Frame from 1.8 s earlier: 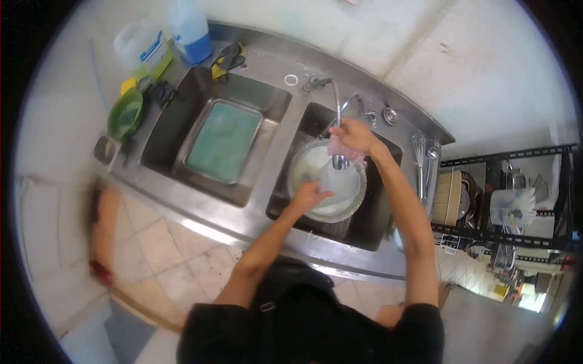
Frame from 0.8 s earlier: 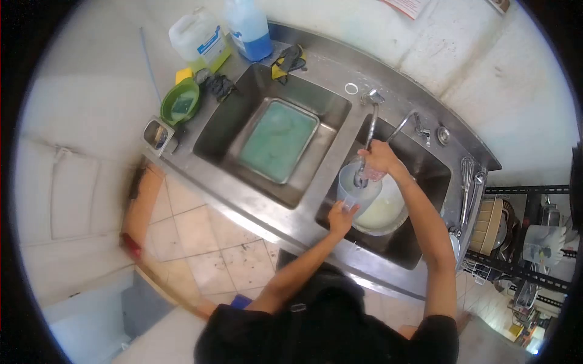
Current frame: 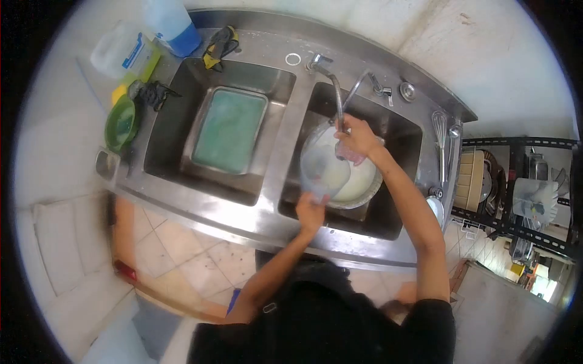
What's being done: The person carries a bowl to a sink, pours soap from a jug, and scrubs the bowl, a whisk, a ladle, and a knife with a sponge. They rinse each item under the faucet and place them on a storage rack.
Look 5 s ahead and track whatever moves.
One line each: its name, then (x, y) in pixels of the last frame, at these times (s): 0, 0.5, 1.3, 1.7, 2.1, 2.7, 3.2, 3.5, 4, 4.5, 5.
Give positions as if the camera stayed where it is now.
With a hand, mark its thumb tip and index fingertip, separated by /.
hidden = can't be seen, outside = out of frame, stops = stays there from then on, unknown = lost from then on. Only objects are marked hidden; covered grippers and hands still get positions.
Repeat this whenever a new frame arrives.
translucent plastic pitcher: (324, 171) (340, 182) (325, 166) (319, 163) (331, 168) (345, 188) (343, 192) (346, 174) (361, 174) (342, 178) (372, 171)
pink scouring pad: (350, 153) (351, 152) (345, 151) (361, 153) (374, 151) (367, 150) (367, 147) (353, 147) (373, 138) (345, 142) (436, 179)
flexible faucet with spray head: (340, 105) (340, 105) (332, 109) (347, 109) (358, 107) (356, 107) (355, 108) (341, 105) (361, 102) (343, 107) (307, 105)
left hand: (329, 194)/(319, 194) (334, 184)/(328, 193) (329, 180)/(323, 188) (331, 190)/(331, 184) (344, 190)/(344, 185) (342, 193)/(329, 200) (336, 184)/(332, 191) (332, 180)/(332, 182) (353, 189)/(346, 190) (329, 183)/(333, 187) (345, 174)/(348, 178)
right hand: (338, 133)/(340, 124) (336, 131)/(338, 122) (327, 133)/(327, 130) (344, 133)/(343, 129) (357, 132)/(355, 125) (355, 136)/(354, 125) (353, 134)/(353, 123) (339, 134)/(338, 125) (358, 125)/(357, 116) (339, 129)/(342, 121) (442, 165)/(444, 162)

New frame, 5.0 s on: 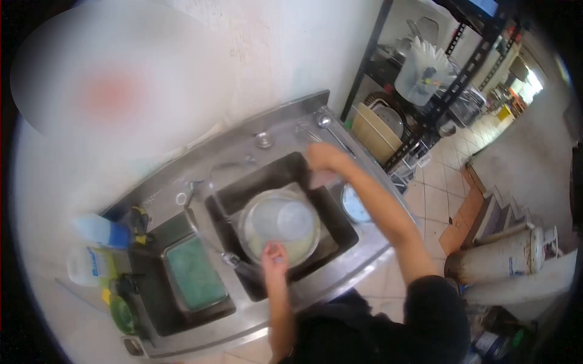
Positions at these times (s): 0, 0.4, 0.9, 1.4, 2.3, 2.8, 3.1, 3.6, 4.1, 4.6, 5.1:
translucent plastic pitcher: (282, 221) (291, 174) (301, 164) (289, 175) (452, 178) (470, 181) (461, 162) (528, 108) hidden (502, 12) (495, 6)
pink scouring pad: (321, 177) (352, 150) hidden hidden (458, 252) (476, 268) hidden hidden hidden hidden hidden
metal whisk: (308, 134) (327, 140) (324, 139) (324, 155) (456, 189) (477, 175) (466, 156) (531, 103) hidden hidden hidden
metal ladle: (335, 135) (335, 135) (326, 134) (332, 158) (460, 197) (478, 182) (468, 161) (533, 107) (527, 58) hidden hidden
left hand: (268, 241)/(270, 242) (290, 176)/(285, 178) (308, 172)/(299, 173) (294, 195)/(289, 198) (447, 198)/(439, 200) (467, 187)/(464, 188) (461, 171)/(457, 172) (526, 105)/(522, 103) unknown
right hand: (312, 164)/(314, 160) (339, 150)/(352, 147) (331, 145)/(334, 141) (345, 160)/(346, 157) (459, 237)/(456, 243) (475, 260)/(471, 262) (487, 234)/(483, 236) (495, 136)/(491, 137) (487, 55)/(483, 54) (479, 45)/(474, 44) (485, 63)/(481, 61)

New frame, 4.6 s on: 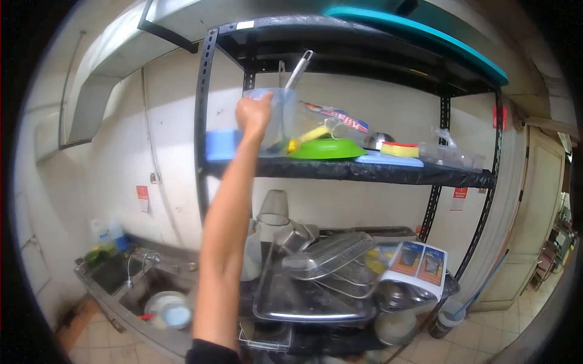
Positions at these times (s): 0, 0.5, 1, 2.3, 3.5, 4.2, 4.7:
pink scouring pad: hidden hidden hidden (173, 298) (148, 286) (170, 290) (147, 281)
red-handled knife: (151, 316) (151, 316) hidden (149, 299) (141, 287) stops
left hand: (272, 92)/(256, 100) (271, 106)/(251, 110) (118, 255)/(118, 249) (139, 304)/(139, 305) (128, 289)/(130, 289) stops
right hand: (361, 198)/(358, 200) (365, 225)/(361, 224) outside (170, 299)/(173, 297) (149, 288)/(147, 285) (171, 289)/(173, 288) (141, 285)/(142, 283)

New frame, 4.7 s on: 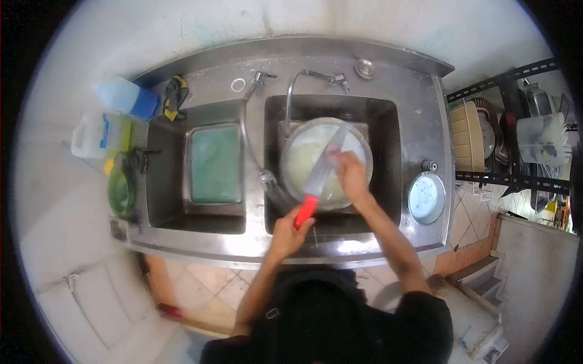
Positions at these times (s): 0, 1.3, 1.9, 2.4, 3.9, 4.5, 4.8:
pink scouring pad: (333, 158) (320, 156) (322, 159) (307, 184) (342, 141) (327, 174) (338, 154)
red-handled knife: (320, 177) (315, 171) (313, 182) (315, 183) (331, 186) (327, 185) (329, 189)
left hand: (310, 216)/(304, 202) (308, 204)/(304, 194) (294, 204)/(299, 216) (307, 230)/(306, 226) (317, 238)/(317, 230) (309, 232)/(308, 227) (313, 231)/(313, 226)
right hand: (326, 179)/(321, 169) (330, 157)/(320, 150) (328, 163)/(322, 157) (325, 179)/(314, 171) (343, 149)/(339, 141) (326, 188)/(319, 176) (338, 169)/(332, 159)

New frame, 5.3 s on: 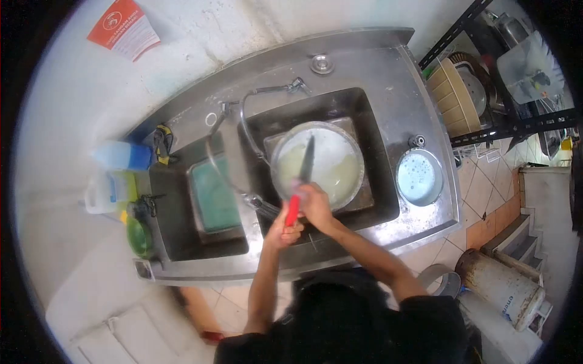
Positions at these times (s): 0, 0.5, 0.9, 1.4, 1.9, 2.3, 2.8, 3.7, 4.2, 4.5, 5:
pink scouring pad: (298, 187) (303, 192) (307, 201) (309, 201) (306, 201) (310, 196) (313, 195) (319, 195) (321, 195) (324, 200) (333, 204)
red-handled knife: (302, 179) (311, 203) (301, 174) (308, 182) (302, 176) (305, 173) (298, 174) (290, 168) (301, 173) (301, 170) (302, 165)
left hand: (293, 207)/(299, 215) (319, 207)/(324, 207) (308, 196)/(307, 191) (300, 189)/(312, 196) (294, 185)/(312, 188) (303, 187)/(311, 185) (301, 178)/(305, 178) (302, 177)/(317, 174) (310, 174)/(309, 172) (310, 178)/(314, 175) (319, 169)/(319, 170)
right hand: (306, 196)/(299, 188) (311, 195)/(309, 188) (311, 201)/(310, 194) (316, 199)/(313, 193) (313, 197)/(309, 190) (316, 197)/(310, 190) (316, 196)/(314, 188) (318, 196)/(316, 190) (322, 198)/(319, 189) (322, 195)/(320, 187) (336, 198)/(334, 192)

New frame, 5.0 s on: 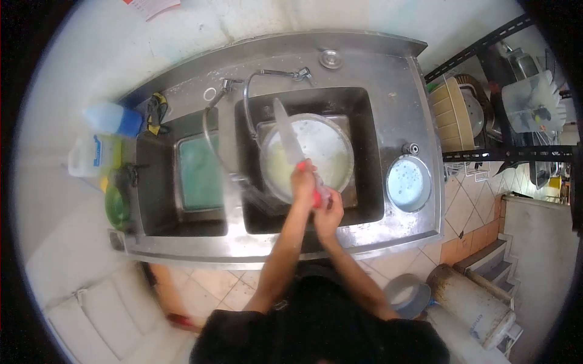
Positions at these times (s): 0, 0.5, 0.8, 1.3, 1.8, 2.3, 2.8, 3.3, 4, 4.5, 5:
pink scouring pad: (322, 196) (323, 187) (313, 207) (308, 187) (324, 185) (320, 191) (332, 201) (394, 191) (412, 202) (417, 223) (417, 256)
red-handled knife: (295, 153) (298, 152) (295, 148) (283, 149) (287, 150) (287, 154) (265, 142) (245, 106) (256, 183) (256, 154) hidden
left hand: (312, 159)/(311, 161) (311, 171)/(312, 166) (302, 169)/(305, 164) (304, 163)/(298, 165) (308, 160)/(303, 165) (305, 159)/(302, 164) (276, 147)/(276, 152) (257, 123)/(260, 119) (263, 206)/(259, 200) (265, 176)/(256, 169) (263, 138)/(259, 138)
right hand: (326, 190)/(325, 185) (321, 191)/(319, 185) (322, 194)/(319, 188) (316, 191)/(311, 182) (330, 188)/(328, 178) (330, 192)/(326, 182) (339, 190)/(340, 186) (400, 187)/(403, 179) (419, 199)/(420, 195) (424, 220)/(425, 215) (425, 257)/(426, 253)

